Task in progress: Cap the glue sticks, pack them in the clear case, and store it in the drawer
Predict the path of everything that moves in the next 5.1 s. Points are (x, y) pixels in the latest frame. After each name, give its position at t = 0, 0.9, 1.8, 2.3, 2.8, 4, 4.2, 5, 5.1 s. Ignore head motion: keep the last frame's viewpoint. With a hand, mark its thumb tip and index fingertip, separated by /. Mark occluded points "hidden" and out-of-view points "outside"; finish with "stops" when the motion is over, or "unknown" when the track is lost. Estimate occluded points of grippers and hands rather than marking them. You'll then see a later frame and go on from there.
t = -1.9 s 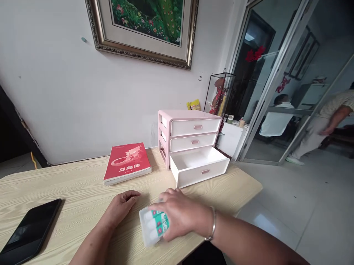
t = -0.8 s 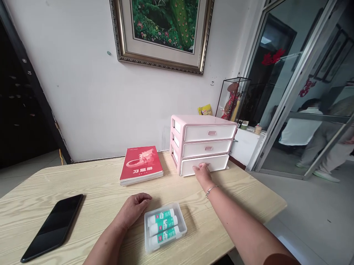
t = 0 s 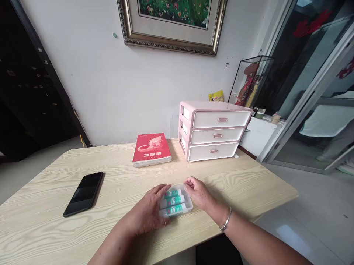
clear plastic case: (175, 201) (166, 188) (171, 190) (173, 191) (174, 192) (166, 195) stops
green and white glue stick: (173, 194) (164, 182) (168, 184) (170, 185) (171, 185) (163, 191) stops
green and white glue stick: (173, 201) (165, 188) (171, 190) (173, 190) (173, 191) (164, 198) stops
green and white glue stick: (174, 209) (166, 194) (172, 196) (174, 196) (174, 197) (165, 206) stops
left hand: (164, 223)/(170, 185) (161, 203)/(164, 180) (168, 204)/(170, 184) (168, 210)/(171, 185) (171, 208)/(171, 185) (157, 173)/(160, 174) (156, 174)/(159, 173) (156, 174)/(160, 176) (156, 174)/(160, 177)
right hand: (185, 185)/(183, 184) (175, 190)/(177, 194) (178, 188)/(177, 193) (172, 201)/(169, 207) (176, 199)/(174, 205) (172, 195)/(168, 193) (170, 197)/(168, 193) (168, 193)/(169, 197) (173, 191)/(172, 195)

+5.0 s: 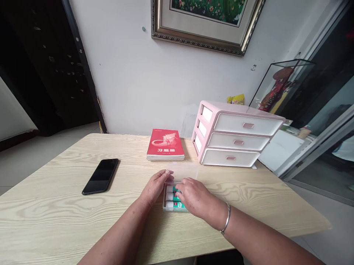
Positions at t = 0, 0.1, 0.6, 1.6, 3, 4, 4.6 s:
green and white glue stick: (173, 188) (174, 188) (177, 190) (164, 177) (169, 170) stops
green and white glue stick: (174, 197) (174, 197) (174, 197) (174, 197) (174, 188) (165, 180) (170, 175)
left hand: (170, 171)/(173, 173) (170, 171)/(173, 174) (172, 173)/(174, 175) (171, 180)/(170, 178) (170, 182)/(169, 183) (157, 183)/(158, 181) (163, 190)/(167, 186)
right hand: (180, 193)/(180, 196) (185, 191)/(183, 195) (188, 193)/(182, 185) (186, 193)/(181, 191) (178, 192)/(170, 179) (193, 204)/(186, 199) (187, 188)/(185, 182)

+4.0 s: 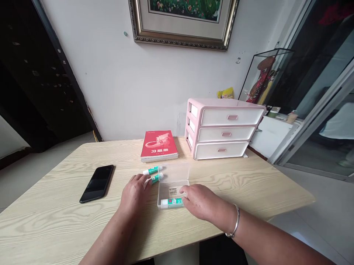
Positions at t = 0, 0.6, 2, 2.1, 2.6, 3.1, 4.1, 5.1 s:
clear plastic case: (173, 191) (173, 191) (191, 186) (197, 186) (229, 179) stops
green and white glue stick: (173, 202) (172, 196) (143, 181) (141, 180) (147, 174) (153, 170) (160, 169) (165, 173)
left hand: (151, 182)/(153, 181) (157, 188)/(161, 184) (156, 182)/(157, 175) (157, 183)/(158, 176) (146, 178)/(145, 168) (153, 173)/(152, 165) (159, 172)/(157, 168) (169, 180)/(169, 173)
right hand: (186, 197)/(180, 194) (180, 183)/(178, 178) (206, 196)/(202, 203) (212, 195)/(208, 200) (242, 189)/(231, 182) (171, 179)/(163, 177) (165, 175)/(161, 166) (168, 165)/(166, 171)

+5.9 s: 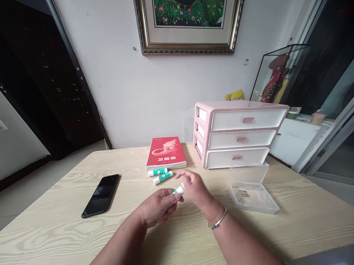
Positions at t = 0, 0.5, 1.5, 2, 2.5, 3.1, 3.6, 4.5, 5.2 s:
green and white glue stick: (163, 177) (163, 177) (168, 175) (166, 169) (179, 182) (183, 189) (166, 174) (177, 184) (177, 184)
green and white glue stick: (176, 194) (180, 186) (177, 184) stops
small white glue cap: hidden hidden hidden hidden hidden hidden (197, 171) (191, 184) hidden
left hand: (180, 193)/(178, 202) (176, 191)/(178, 187) (164, 180)/(162, 180) (169, 171)/(168, 172) (183, 189)/(181, 185) (185, 189)/(185, 199) (166, 178)/(164, 176) (159, 177)/(159, 170) (158, 169)/(157, 171)
right hand: (187, 175)/(180, 177) (192, 172)/(191, 168) (195, 169)/(192, 164) (184, 169)/(178, 173) (184, 172)/(181, 175) (186, 178)/(180, 178) (200, 166)/(199, 163) (193, 173)/(192, 171) (182, 180)/(179, 182)

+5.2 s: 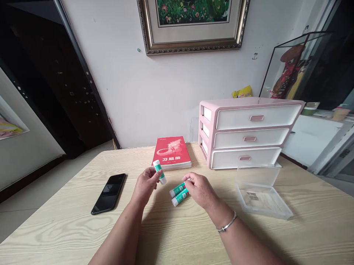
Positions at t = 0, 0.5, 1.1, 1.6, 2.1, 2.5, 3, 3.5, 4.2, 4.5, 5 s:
green and white glue stick: (159, 172) (181, 186) (176, 179) (175, 176) (175, 178) (173, 173) (172, 171) stops
green and white glue stick: (178, 190) (178, 190) (178, 190) (178, 190) (180, 185) (176, 177) (175, 176) stops
green and white glue stick: (180, 197) (180, 197) (180, 197) (180, 197) (182, 203) (176, 183) stops
small white glue cap: (191, 177) (191, 177) (191, 177) (191, 177) (191, 177) (191, 177) (191, 177) (190, 178) (190, 182) (188, 186) (188, 186)
small white glue cap: hidden hidden (196, 183) (196, 183) (196, 183) (196, 183) (196, 183) (194, 182) (196, 185) (195, 187) (193, 195)
small white glue cap: hidden hidden (210, 166) (206, 175) (202, 184) stops
left hand: (162, 169)/(161, 171) (184, 188)/(182, 182) (176, 179)/(179, 186) (172, 177)/(174, 173) (179, 185)/(180, 176) (172, 183)/(176, 175) (168, 178)/(171, 172) (167, 178)/(169, 175) (173, 184)/(175, 177) (170, 176)/(172, 176) (135, 142)/(152, 165)
right hand: (187, 181)/(183, 182) (186, 171)/(185, 181) (210, 164)/(205, 163) (205, 182)/(202, 179) (185, 209)/(184, 201) (178, 189)/(175, 181) (203, 178)/(199, 171) (191, 183)/(187, 174) (192, 183)/(189, 178) (191, 179)/(190, 176) (197, 132)/(185, 152)

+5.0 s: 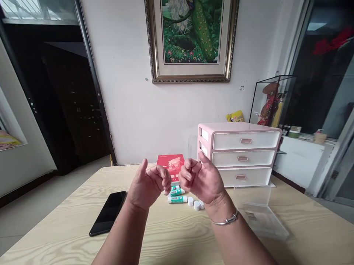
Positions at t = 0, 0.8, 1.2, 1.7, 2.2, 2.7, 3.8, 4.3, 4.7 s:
left hand: (148, 159)/(162, 179) (146, 161)/(151, 190) (149, 164)/(149, 197) (143, 170)/(142, 212) (149, 167)/(147, 203) (149, 166)/(148, 201) (149, 166)/(149, 200) (152, 168)/(152, 203) (135, 174)/(146, 212)
right hand: (198, 152)/(189, 168) (196, 156)/(194, 181) (193, 160)/(194, 189) (196, 165)/(200, 201) (191, 163)/(196, 196) (192, 162)/(195, 194) (191, 163)/(193, 195) (191, 165)/(193, 195) (200, 164)/(203, 199)

